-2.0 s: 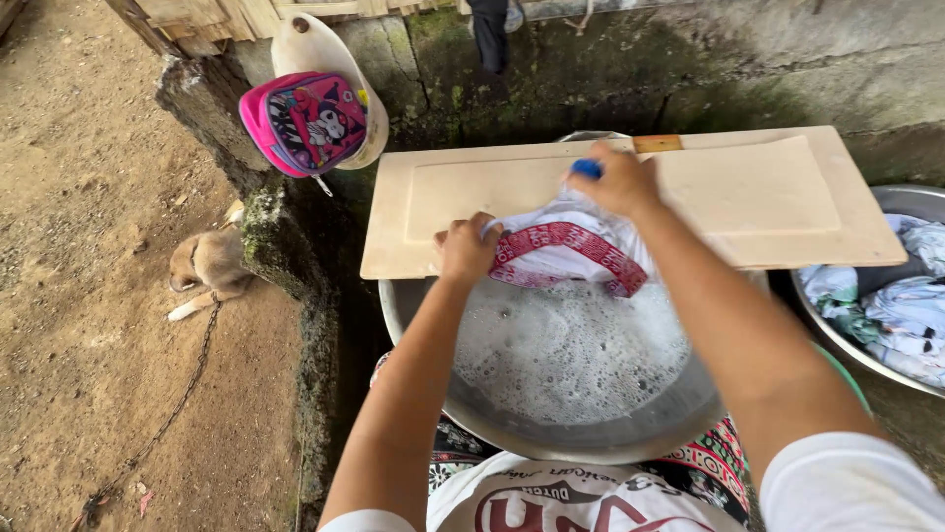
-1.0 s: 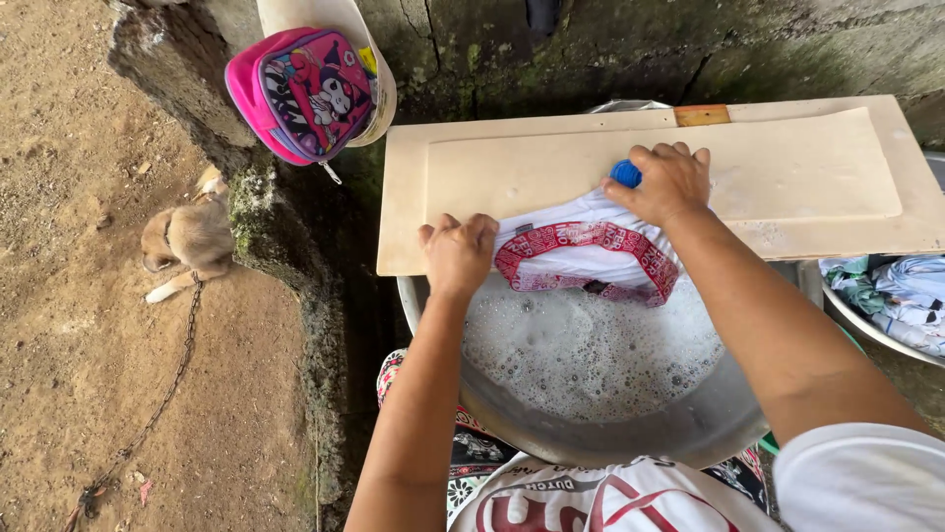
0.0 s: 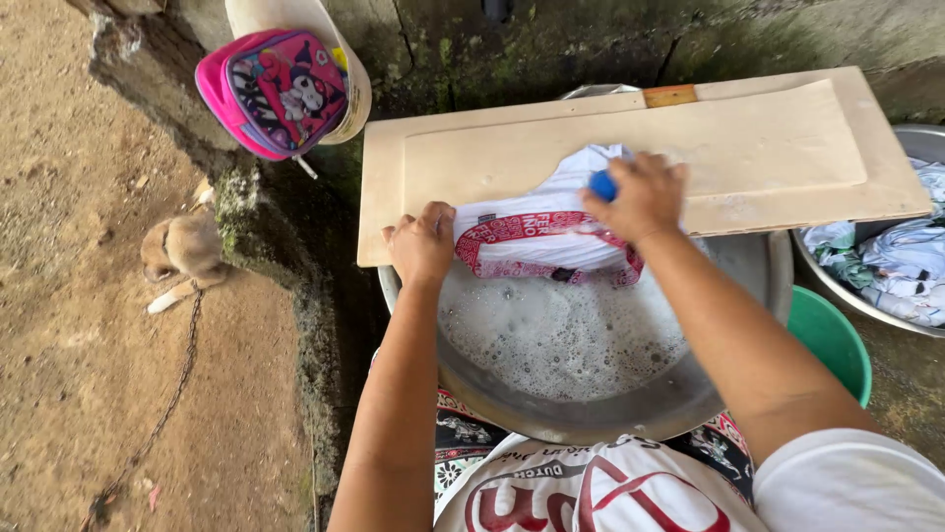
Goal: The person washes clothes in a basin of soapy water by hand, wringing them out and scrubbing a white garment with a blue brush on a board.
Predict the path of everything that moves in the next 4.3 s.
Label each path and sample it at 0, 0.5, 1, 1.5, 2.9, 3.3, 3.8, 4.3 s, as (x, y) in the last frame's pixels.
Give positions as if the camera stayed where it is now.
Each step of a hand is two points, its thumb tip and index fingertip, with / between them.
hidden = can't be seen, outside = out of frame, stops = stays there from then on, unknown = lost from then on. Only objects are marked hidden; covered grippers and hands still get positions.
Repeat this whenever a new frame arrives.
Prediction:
white briefs with red waistband: (543, 229) (586, 219) (589, 198) (585, 184) (582, 204) (591, 159) (581, 170) (595, 170)
blue scrub brush: (604, 186) (651, 129) (665, 131) (661, 131) (565, 168) (556, 212) (570, 232) (553, 208)
left hand: (447, 214)/(448, 218) (503, 201)/(492, 198) (567, 193)/(552, 202) (584, 194)/(570, 203) (557, 219)/(548, 225) (552, 219)/(548, 216) (552, 222)/(547, 220) (546, 226)/(540, 225)
right hand: (580, 197)/(607, 171) (629, 137)/(655, 138) (640, 134)/(665, 132) (634, 139)/(653, 130) (549, 181)/(552, 156) (552, 216)/(562, 198) (559, 252)/(578, 229) (547, 215)/(564, 198)

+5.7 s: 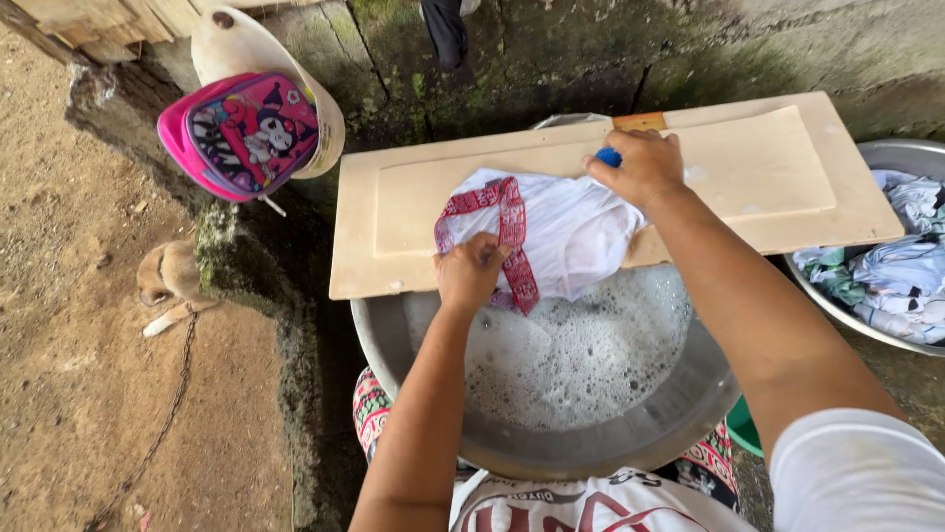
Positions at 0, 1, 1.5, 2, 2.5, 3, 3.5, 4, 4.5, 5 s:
white briefs with red waistband: (543, 236) (555, 205) (555, 212) (555, 212) (550, 214) (543, 216) (561, 214) (558, 216) (564, 211) (553, 207)
blue scrub brush: (608, 158) (585, 177) (551, 170) (549, 168) (542, 171) (558, 209) (648, 228) (638, 225) (659, 228) (669, 229)
left hand: (509, 248)/(499, 248) (537, 261)/(501, 242) (532, 268)/(509, 261) (526, 272)/(509, 258) (522, 272)/(505, 259) (516, 272)/(500, 260) (523, 273)/(505, 261) (522, 270)/(504, 261) (517, 242)/(504, 240) (473, 186)/(477, 189)
right hand: (586, 169)/(609, 160) (564, 191)/(585, 174) (530, 185)/(540, 159) (533, 191)/(542, 164) (517, 182)/(536, 163) (536, 220)/(557, 203) (625, 242)/(628, 218) (617, 237)/(630, 218) (635, 241)/(654, 228) (648, 246)/(658, 223)

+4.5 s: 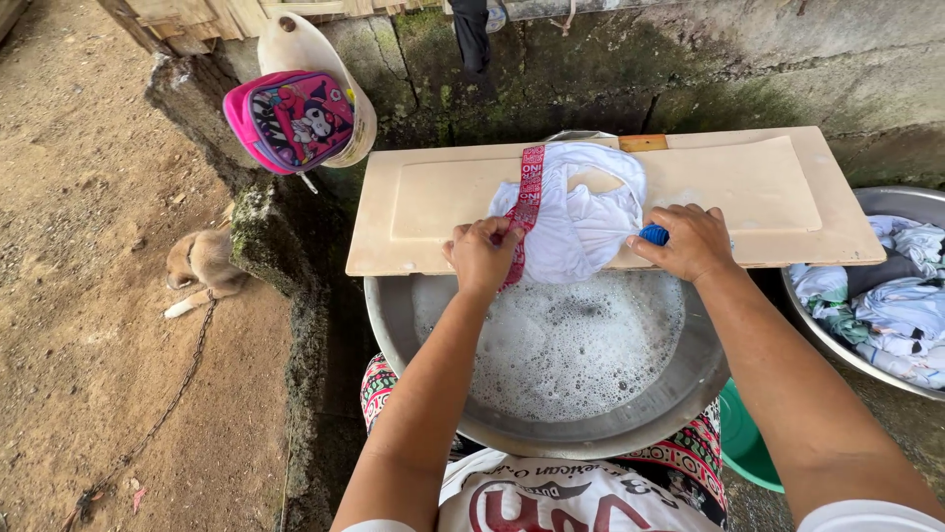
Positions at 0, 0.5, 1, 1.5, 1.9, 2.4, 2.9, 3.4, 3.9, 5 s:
white briefs with red waistband: (567, 211) (557, 207) (583, 208) (584, 204) (561, 216) (555, 216) (569, 211) (624, 177) (614, 221) (603, 219)
blue scrub brush: (654, 235) (664, 239) (511, 213) (521, 201) (650, 192) (656, 194) (677, 224) (783, 115) (537, 235) (524, 225)
left hand: (522, 233)/(511, 231) (486, 177)/(490, 182) (490, 231)/(494, 229) (482, 236)/(485, 236) (473, 235)/(478, 234) (462, 238)/(469, 235) (512, 204)/(506, 169) (551, 175)/(507, 93) (527, 245)/(535, 238) (513, 239)/(518, 242)
right hand: (630, 245)/(650, 237) (643, 252)/(654, 234) (493, 217)/(513, 215) (503, 205)/(529, 209) (619, 198)/(644, 193) (633, 199)/(661, 190) (652, 227)/(671, 224) (762, 99)/(785, 119) (522, 239)/(542, 227) (514, 228)/(531, 216)

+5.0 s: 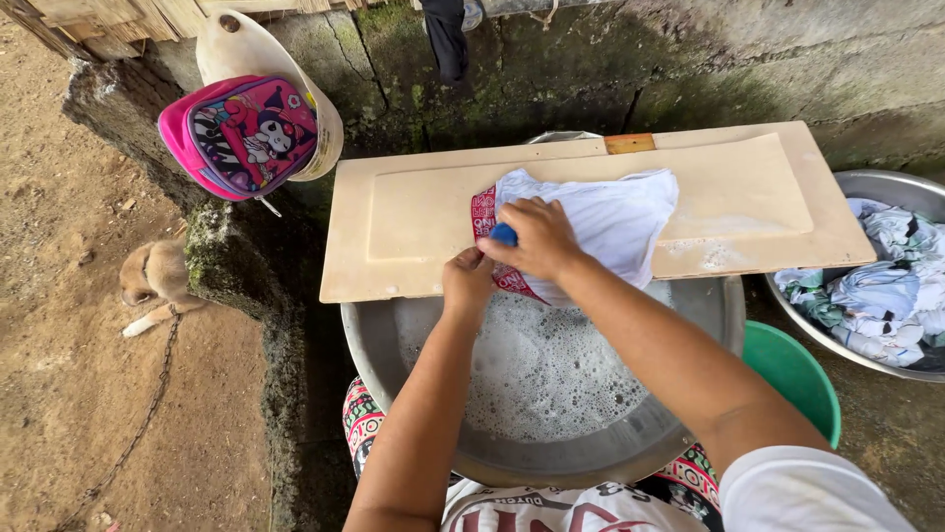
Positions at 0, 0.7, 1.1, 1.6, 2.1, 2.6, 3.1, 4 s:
white briefs with red waistband: (588, 225) (577, 245) (585, 166) (581, 207) (570, 212) (567, 212) (574, 209) (547, 224)
blue scrub brush: (503, 235) (668, 200) (716, 115) (517, 226) (497, 240) (490, 245) (502, 232) (652, 186)
left hand: (493, 250)/(498, 253) (510, 241)/(510, 215) (477, 166)/(511, 163) (477, 236)/(494, 236) (473, 244)/(481, 239) (470, 248)/(481, 246) (482, 248)/(491, 241) (437, 217)/(456, 208)
right hand: (493, 239)/(511, 224) (649, 194)/(669, 196) (697, 67)/(711, 84) (516, 247)/(514, 210) (498, 260)/(498, 221) (487, 267)/(492, 232) (510, 249)/(516, 213) (635, 189)/(657, 160)

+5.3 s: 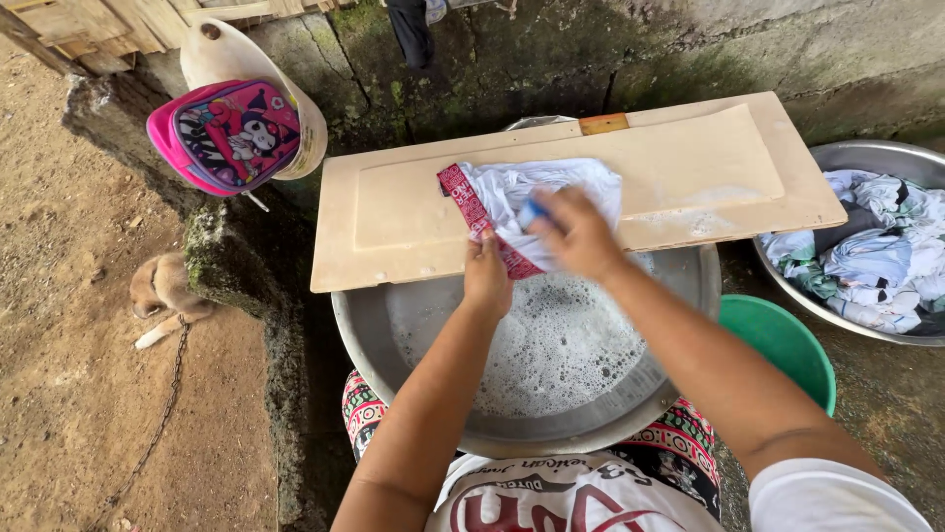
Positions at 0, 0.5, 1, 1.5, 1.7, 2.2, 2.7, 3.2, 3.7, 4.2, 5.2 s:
white briefs with red waistband: (529, 199) (529, 198) (522, 210) (512, 221) (512, 226) (536, 216) (551, 224) (566, 299) (542, 339) (543, 297) (576, 241)
blue scrub brush: (533, 214) (501, 231) (512, 227) (533, 214) (557, 211) (581, 259) (575, 308) (656, 309) (608, 302) (609, 311) (738, 224)
left hand: (487, 231)/(495, 223) (463, 234)/(468, 223) (443, 238)/(448, 230) (439, 246)/(445, 238) (434, 249)/(443, 241) (489, 244)/(504, 234) (547, 303)/(547, 272) (563, 334)/(549, 326) (545, 279)/(560, 275) (511, 244)/(535, 235) (465, 276)/(458, 269)
right hand: (537, 230)/(537, 198) (506, 253)/(502, 218) (516, 249)/(515, 212) (533, 233)/(533, 203) (555, 223)/(556, 192) (573, 263)/(571, 242) (549, 309)/(549, 288) (621, 321)/(614, 299) (580, 324)/(589, 287) (583, 317)/(576, 272) (724, 131)/(714, 127)

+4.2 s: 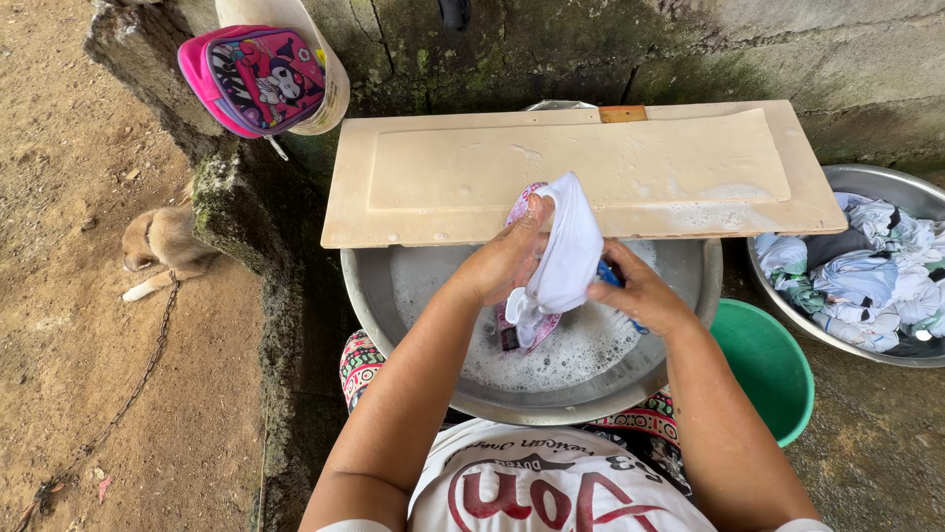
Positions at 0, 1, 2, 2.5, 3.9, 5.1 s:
white briefs with red waistband: (554, 263) (593, 207) (538, 210) (538, 203) (540, 202) (551, 208)
blue scrub brush: (616, 284) (753, 204) (574, 137) (578, 137) (603, 123) (520, 176)
left hand: (531, 202)/(552, 204) (483, 230)/(476, 225) (521, 210)/(504, 169) (524, 222)/(494, 176) (514, 229)/(481, 178) (510, 215)/(511, 217)
right hand: (591, 285)/(587, 245) (750, 111)/(740, 107) (584, 163)/(578, 120) (562, 138)/(572, 142) (590, 126)/(601, 109) (515, 196)/(515, 160)

